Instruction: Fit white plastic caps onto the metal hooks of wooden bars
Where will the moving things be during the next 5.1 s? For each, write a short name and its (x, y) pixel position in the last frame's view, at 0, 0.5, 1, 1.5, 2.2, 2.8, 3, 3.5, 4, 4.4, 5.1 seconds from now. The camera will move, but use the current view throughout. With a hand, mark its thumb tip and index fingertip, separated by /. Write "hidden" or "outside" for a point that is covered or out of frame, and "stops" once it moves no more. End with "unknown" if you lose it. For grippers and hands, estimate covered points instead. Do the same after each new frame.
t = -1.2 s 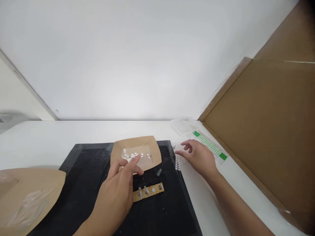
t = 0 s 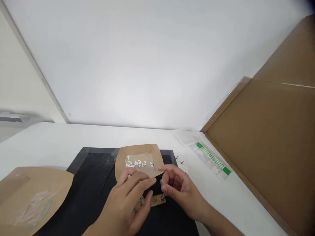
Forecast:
black nail file: (108, 176) (108, 176) (108, 176) hidden hidden (121, 146) (131, 155) (150, 166) (147, 167) (146, 167) (144, 166)
translucent plastic nail tip: (162, 182) (160, 194) (163, 189) (166, 172) (166, 172) (164, 174) (155, 173) (151, 169) (151, 167) (152, 164) (151, 158)
left hand: (146, 190)/(156, 182) (159, 206)/(166, 205) (140, 180)/(148, 182) (114, 165)/(109, 164) (110, 166)/(107, 173) (118, 150)/(116, 149) (127, 159)/(132, 157) (138, 180)/(152, 166) (142, 174)/(148, 174) stops
right hand: (162, 187)/(159, 171) (158, 222)/(166, 204) (161, 192)/(162, 194) (169, 172)/(166, 175) (167, 169)/(168, 173) (166, 169)/(168, 176) (159, 168)/(159, 174) (157, 170)/(157, 176) (155, 166)/(156, 173) (156, 163)/(158, 170) (155, 160)/(155, 167)

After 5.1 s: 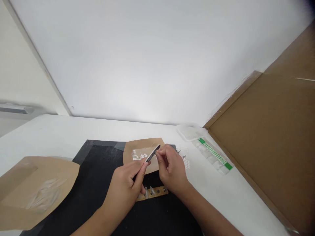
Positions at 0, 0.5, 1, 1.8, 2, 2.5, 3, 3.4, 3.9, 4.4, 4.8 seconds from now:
translucent plastic nail tip: (157, 151) (150, 159) (149, 158) (146, 160) (148, 157) (151, 155) (150, 157) (154, 150) (153, 151) (152, 153) (150, 155)
left hand: (147, 164)/(153, 167) (147, 163)/(152, 164) (146, 163)/(151, 164) (143, 161)/(148, 164) (144, 162)/(150, 163) (145, 163)/(151, 163) (144, 165)/(149, 157) (144, 166)/(148, 158) (142, 168)/(147, 158) stops
right hand: (159, 154)/(159, 160) (153, 156)/(156, 165) (155, 155)/(156, 165) (151, 156)/(152, 165) (153, 154)/(155, 163) (155, 153)/(156, 163) (154, 154)/(155, 163) (157, 151)/(158, 160) (155, 153)/(157, 162) stops

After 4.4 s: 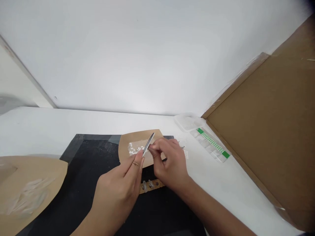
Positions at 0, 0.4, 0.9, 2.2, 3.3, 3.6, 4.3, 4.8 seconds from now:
black nail file: (145, 150) (144, 152) (143, 152) (131, 143) (107, 144) (104, 157) stops
translucent plastic nail tip: (150, 147) (147, 149) (147, 149) (151, 148) (176, 157) (174, 162) (165, 185) (164, 185)
left hand: (139, 166)/(143, 154) (139, 165)/(143, 153) (139, 166)/(144, 155) (130, 152)/(131, 146) (106, 141)/(104, 138) (124, 148)/(127, 144) (158, 180)/(168, 181) (165, 182)/(160, 175)
right hand: (152, 149)/(153, 158) (151, 149)/(153, 157) (150, 149)/(152, 158) (155, 148)/(155, 154) (179, 156)/(184, 163) (178, 161)/(183, 170) (169, 181)/(178, 197) (165, 184)/(174, 195)

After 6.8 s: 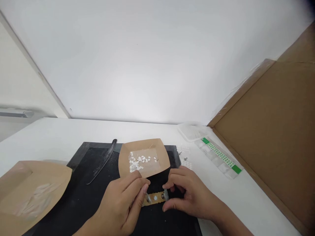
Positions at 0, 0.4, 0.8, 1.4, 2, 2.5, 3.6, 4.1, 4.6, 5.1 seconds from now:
left hand: (142, 188)/(152, 187) (146, 193)/(156, 184) (154, 198)/(152, 204) (152, 196)/(152, 205) (150, 197)/(159, 195) (149, 195)/(148, 207) (149, 196)/(149, 204) (154, 202)/(152, 208) (153, 201)/(152, 208) (154, 204)/(150, 206)
right hand: (160, 214)/(167, 191) (160, 212)/(164, 191) (160, 212)/(165, 192) (161, 218)/(165, 190) (162, 205)/(166, 202) (161, 202)/(170, 204) (164, 196)/(171, 205) (164, 199)/(166, 200) (165, 199)/(165, 193) (161, 203)/(165, 196)

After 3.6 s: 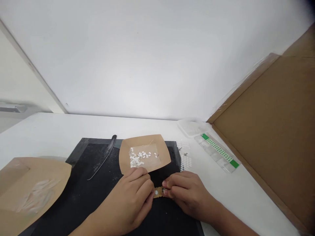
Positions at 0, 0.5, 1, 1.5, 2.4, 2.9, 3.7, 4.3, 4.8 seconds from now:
left hand: (151, 190)/(151, 198) (155, 196)/(154, 202) (155, 195)/(154, 202) (156, 198)/(152, 200) (155, 194)/(152, 201) (156, 193)/(152, 200) (155, 193)/(152, 199) (155, 192)/(159, 197) (149, 186)/(162, 181)
right hand: (166, 191)/(172, 198) (165, 193)/(168, 194) (166, 193)/(166, 187) (163, 197)/(166, 190) (166, 193)/(165, 190) (168, 193)/(165, 188) (168, 190)/(165, 188) (184, 163)/(183, 165) (197, 146)/(193, 143)

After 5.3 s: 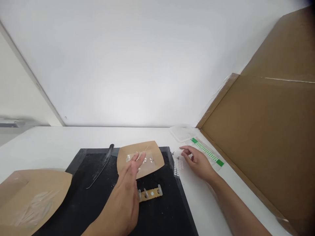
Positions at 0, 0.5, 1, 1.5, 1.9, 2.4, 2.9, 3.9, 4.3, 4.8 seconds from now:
small white cap: hidden (178, 155) (179, 156) (180, 154) (178, 157) (152, 173) (149, 177) (149, 180) stops
right hand: (183, 152)/(180, 149) (178, 157)/(178, 155) (177, 157)/(179, 157) (179, 154)/(180, 157) (178, 156)/(178, 159) (155, 172)/(155, 177) (151, 177)/(150, 183) (153, 182)/(150, 183) stops

